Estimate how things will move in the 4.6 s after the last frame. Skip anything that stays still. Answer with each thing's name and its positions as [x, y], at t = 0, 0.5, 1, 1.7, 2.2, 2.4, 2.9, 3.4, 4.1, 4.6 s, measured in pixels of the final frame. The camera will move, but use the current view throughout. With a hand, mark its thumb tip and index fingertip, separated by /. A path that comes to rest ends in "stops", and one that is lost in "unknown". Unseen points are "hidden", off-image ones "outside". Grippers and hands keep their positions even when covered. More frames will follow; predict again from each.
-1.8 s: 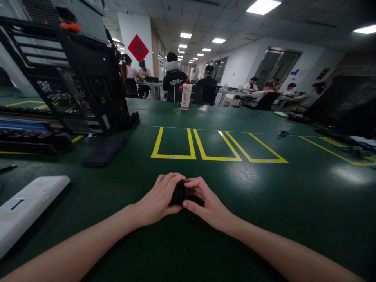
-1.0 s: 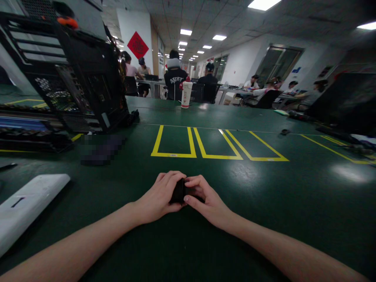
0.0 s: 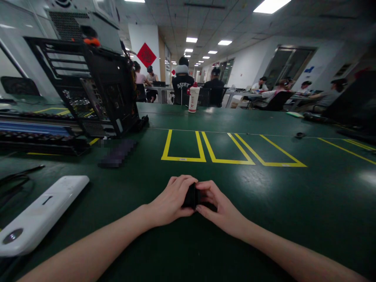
right hand: [197, 207]/[195, 190] [197, 199]/[194, 185] [197, 198]/[195, 188] [197, 199]/[195, 186] [197, 200]/[196, 189] [198, 201]/[195, 187] [198, 207]/[197, 190] [198, 208]/[197, 190] [198, 202]/[198, 190] [199, 198]/[200, 186]

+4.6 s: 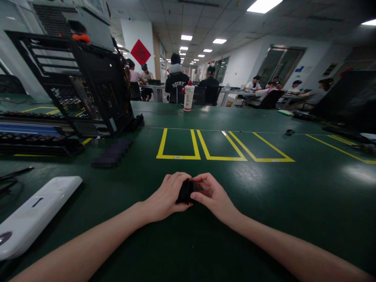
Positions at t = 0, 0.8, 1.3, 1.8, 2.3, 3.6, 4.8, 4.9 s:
right hand: [192, 194]/[194, 183] [190, 197]/[189, 191] [191, 197]/[192, 190] [192, 196]/[192, 190] [191, 201]/[190, 190] stops

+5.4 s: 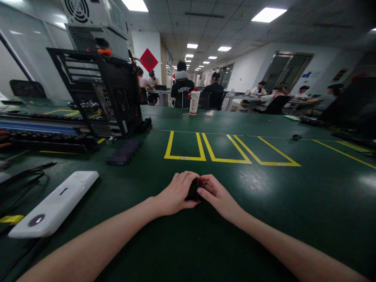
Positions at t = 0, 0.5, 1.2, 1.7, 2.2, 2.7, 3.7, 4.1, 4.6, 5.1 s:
right hand: [199, 190]/[197, 181] [199, 190]/[198, 186] [198, 190]/[197, 184] [199, 191]/[198, 187] [199, 200]/[199, 187] [199, 199]/[199, 186] [199, 191]/[197, 185] [198, 190]/[199, 184] [199, 193]/[199, 186] [199, 199]/[199, 186]

